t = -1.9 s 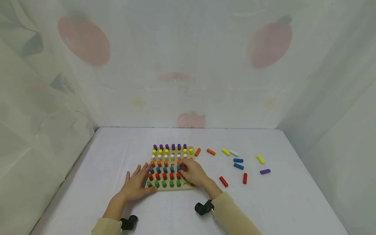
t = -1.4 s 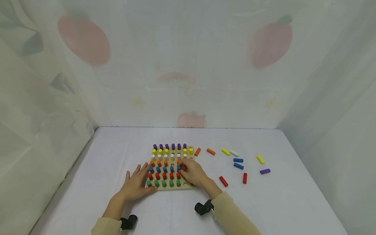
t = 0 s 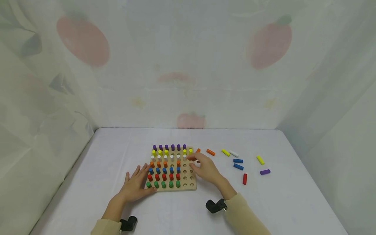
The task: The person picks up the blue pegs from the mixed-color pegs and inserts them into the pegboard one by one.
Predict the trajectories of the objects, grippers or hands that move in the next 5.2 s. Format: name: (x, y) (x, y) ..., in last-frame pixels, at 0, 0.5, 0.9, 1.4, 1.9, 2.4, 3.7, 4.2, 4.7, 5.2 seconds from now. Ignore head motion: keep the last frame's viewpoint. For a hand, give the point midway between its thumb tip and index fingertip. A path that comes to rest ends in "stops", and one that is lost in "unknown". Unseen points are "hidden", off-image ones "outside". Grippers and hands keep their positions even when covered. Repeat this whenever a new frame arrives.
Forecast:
blue peg: (239, 166) (239, 166) (239, 166) (239, 166) (239, 166) (239, 166) (238, 165) (238, 164) (232, 163) (225, 163)
right hand: (184, 162) (199, 159) (211, 161) (224, 164) (233, 164) (233, 166) (232, 167) (230, 165) (225, 164) (218, 163)

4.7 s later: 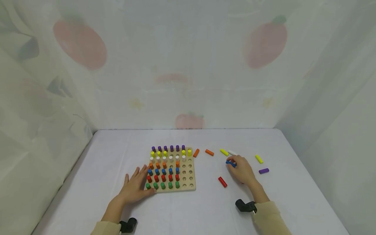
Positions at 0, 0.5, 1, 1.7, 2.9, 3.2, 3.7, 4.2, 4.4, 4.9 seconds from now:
blue peg: (231, 163) (224, 162) (218, 161) (207, 163) (193, 165) (190, 165) (186, 167) stops
right hand: (224, 164) (217, 163) (211, 162) (201, 164) (186, 166) (184, 167) (181, 168) stops

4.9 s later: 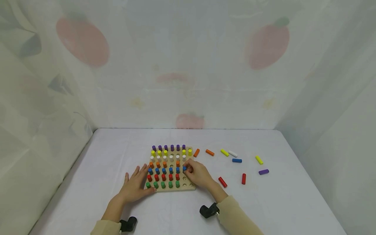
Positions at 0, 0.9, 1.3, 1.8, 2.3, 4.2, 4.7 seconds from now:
right hand: (180, 170) (180, 168) (182, 165) (194, 161) (207, 157) (231, 159) (233, 162)

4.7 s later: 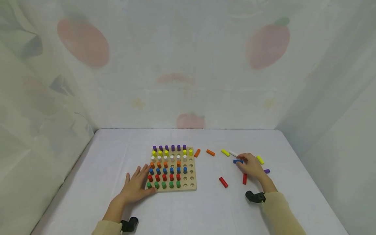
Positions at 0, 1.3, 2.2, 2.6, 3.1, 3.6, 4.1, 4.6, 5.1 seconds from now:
blue peg: (238, 161) (238, 161) (232, 157) (224, 157) (216, 159) (209, 159) (204, 160) (200, 162) (197, 165)
right hand: (234, 162) (233, 163) (227, 159) (220, 160) (212, 161) (204, 161) (199, 163) (195, 165) (191, 167)

